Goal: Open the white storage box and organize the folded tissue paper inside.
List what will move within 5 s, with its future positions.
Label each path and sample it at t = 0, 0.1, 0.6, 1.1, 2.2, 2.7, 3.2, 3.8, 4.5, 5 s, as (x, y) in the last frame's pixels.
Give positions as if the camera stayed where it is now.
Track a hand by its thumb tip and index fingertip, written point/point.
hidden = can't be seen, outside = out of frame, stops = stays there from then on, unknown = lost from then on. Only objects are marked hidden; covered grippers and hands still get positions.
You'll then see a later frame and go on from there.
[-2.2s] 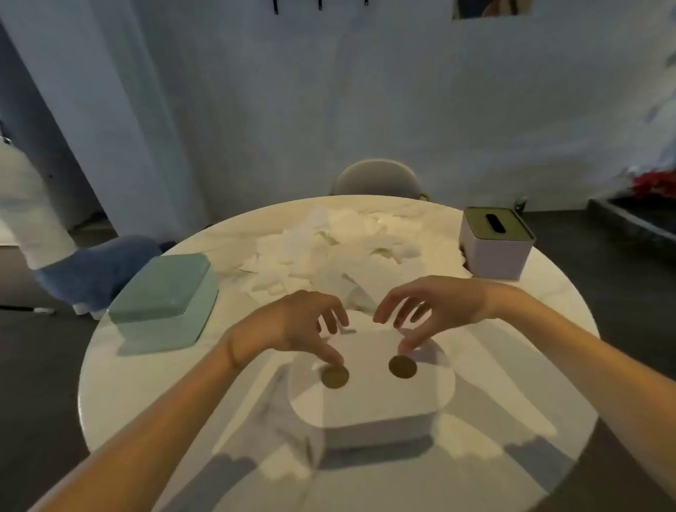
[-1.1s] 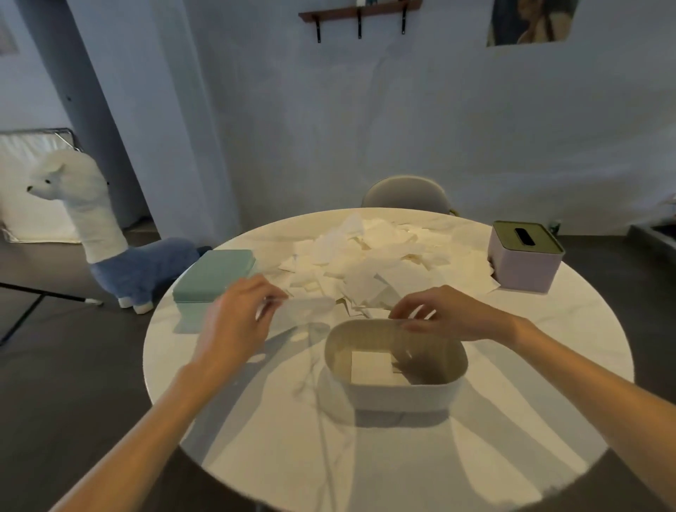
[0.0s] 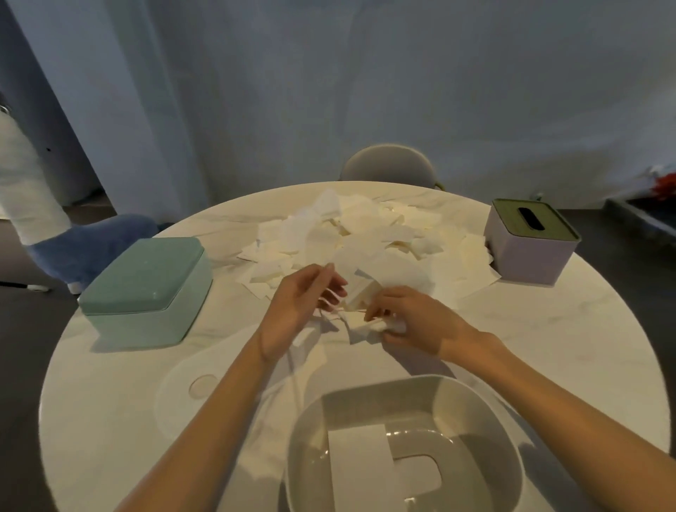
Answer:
stack of folded white tissues: hidden (365, 321) (378, 298) (364, 303) (374, 321) (371, 293) (367, 320) (365, 321) (367, 317) (363, 323)
left hand: (332, 267)/(343, 287) (348, 271)/(349, 278) (356, 286)/(349, 282) (326, 259)/(331, 253) (362, 272)/(375, 278) (324, 269)/(346, 270) (356, 280)/(373, 285) (352, 260)/(383, 277) (328, 262)/(368, 268) (341, 265)/(373, 280)
right hand: (376, 336)/(366, 318) (369, 325)/(363, 313) (375, 284)/(404, 228) (360, 286)/(354, 273) (369, 285)/(371, 287) (408, 246)/(391, 253) (365, 294)/(351, 268) (353, 290)/(350, 271) (365, 279)/(371, 283) (361, 275)/(358, 270)

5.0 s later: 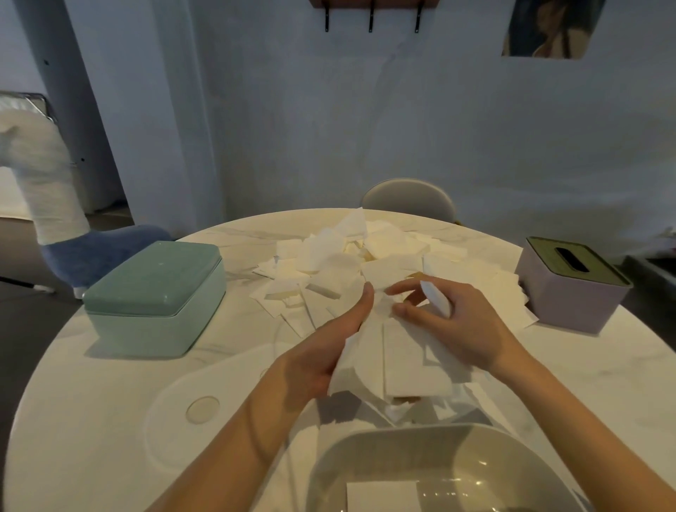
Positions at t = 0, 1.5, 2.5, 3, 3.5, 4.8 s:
stack of folded white tissues: (391, 354) (400, 331) (389, 348) (391, 338) (385, 358) (401, 318)
left hand: (370, 286)/(403, 307) (358, 292)/(388, 297) (370, 282)/(384, 290) (355, 288)/(380, 301) (373, 279)/(401, 293) (426, 314)/(421, 296)
right hand: (395, 297)/(391, 292) (421, 281)/(400, 288) (398, 294)/(401, 291) (408, 288)/(405, 290) (377, 308)/(378, 306) (435, 246)/(420, 264)

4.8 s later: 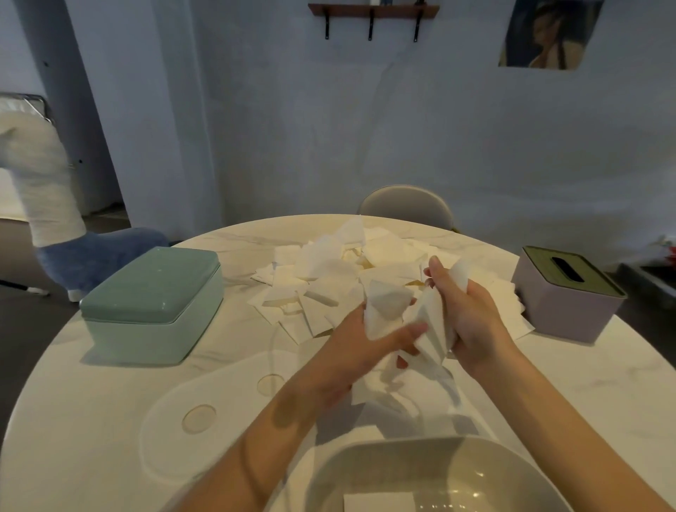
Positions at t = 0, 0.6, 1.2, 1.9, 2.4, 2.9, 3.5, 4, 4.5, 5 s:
stack of folded white tissues: (399, 327) (369, 315) (376, 345) (375, 362) (371, 369) (353, 335) (342, 327) (380, 354) (380, 360) (383, 360)
left hand: (424, 324)/(419, 306) (374, 296)/(366, 273) (345, 282)/(382, 293) (367, 288)/(410, 316) (360, 283)/(412, 306) (377, 303)/(387, 320) (359, 301)/(371, 322) (366, 292)/(397, 306) (373, 294)/(405, 320) (416, 323)/(414, 320)
right hand: (433, 256)/(419, 273) (406, 300)/(407, 285) (388, 320)/(397, 308) (388, 321)/(390, 305) (372, 335)/(374, 316) (396, 333)/(400, 313) (411, 321)/(406, 315) (406, 314)/(402, 309) (397, 317)/(397, 318) (428, 277)/(412, 294)

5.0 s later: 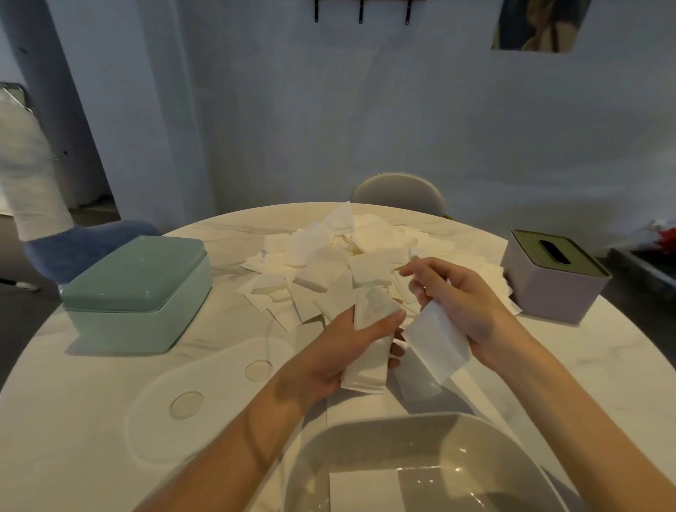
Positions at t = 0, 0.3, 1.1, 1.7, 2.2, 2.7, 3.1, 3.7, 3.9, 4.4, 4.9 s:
stack of folded white tissues: (370, 343) (381, 346) (342, 321) (358, 345) (317, 320) (357, 354) (380, 339) (381, 340) (381, 342) (375, 342) (389, 314)
left hand: (402, 306)/(401, 304) (392, 291)/(420, 306) (372, 299)/(366, 291) (380, 287)/(393, 310) (335, 273)/(341, 287) (364, 279)/(405, 319) (387, 338)/(375, 318) (361, 290)/(363, 296) (357, 301)/(352, 289) (372, 299)/(370, 300) (394, 331)/(387, 310)
right hand: (413, 259)/(398, 276) (417, 243)/(410, 277) (385, 312)/(383, 306) (383, 299)/(383, 294) (362, 394)/(360, 380) (364, 333)/(379, 300) (403, 346)/(398, 326) (384, 362)/(396, 292) (380, 360)/(394, 289) (394, 354)/(396, 307) (424, 309)/(413, 304)

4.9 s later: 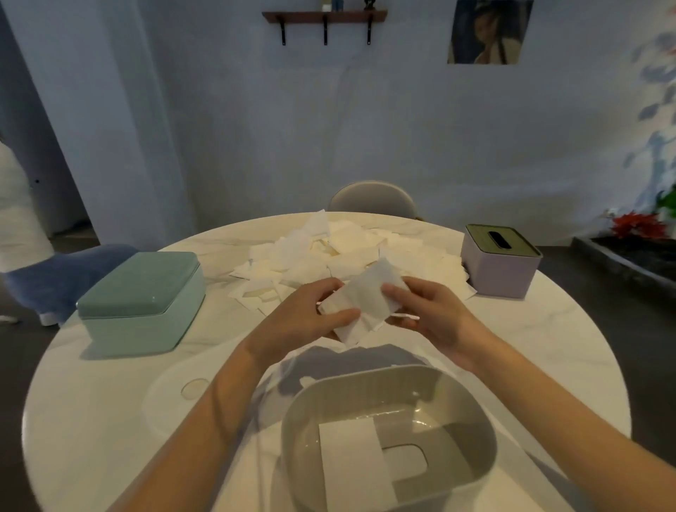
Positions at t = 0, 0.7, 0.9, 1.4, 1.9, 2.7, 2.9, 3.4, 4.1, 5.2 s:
stack of folded white tissues: (363, 302) (362, 425) (360, 434) (341, 441) stops
bunch of folded white tissues: hidden hidden hidden hidden (374, 292) (370, 278) (358, 290) (354, 294) (358, 314) (353, 313)
left hand: (363, 309)/(357, 294) (330, 376)/(309, 349) (330, 424)/(326, 406) (328, 385)/(331, 381) (347, 283)/(347, 287) (319, 255)/(349, 265) (318, 263)/(361, 269) (307, 267)/(328, 261) (325, 273)/(357, 278) (343, 283)/(353, 291)
right hand: (384, 289)/(377, 288) (358, 429)/(353, 416) (350, 453)/(370, 433) (379, 395)/(387, 407) (374, 310)/(374, 271) (374, 255)/(366, 263) (360, 268)/(358, 265) (374, 270)/(371, 275) (354, 294)/(359, 276) (373, 275)/(373, 282)

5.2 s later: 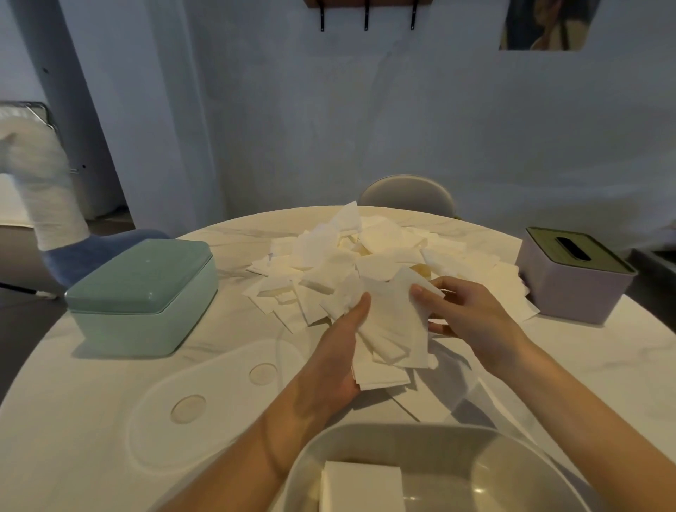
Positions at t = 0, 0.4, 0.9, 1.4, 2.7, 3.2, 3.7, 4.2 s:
bunch of folded white tissues: (387, 329) (364, 329) (367, 328) (367, 327) (349, 335) (370, 348) (384, 348) (379, 353)
left hand: (376, 291)/(387, 301) (347, 274)/(376, 288) (367, 274)/(387, 283) (394, 295)/(390, 300) (340, 274)/(383, 297) (375, 300)/(400, 307) (364, 287)/(402, 302) (371, 283)/(408, 313)
right hand: (415, 284)/(413, 292) (424, 259)/(410, 268) (399, 300)/(395, 286) (427, 264)/(419, 259) (419, 306)/(397, 308) (410, 271)/(400, 281) (392, 292)/(392, 286) (389, 311)/(384, 305)

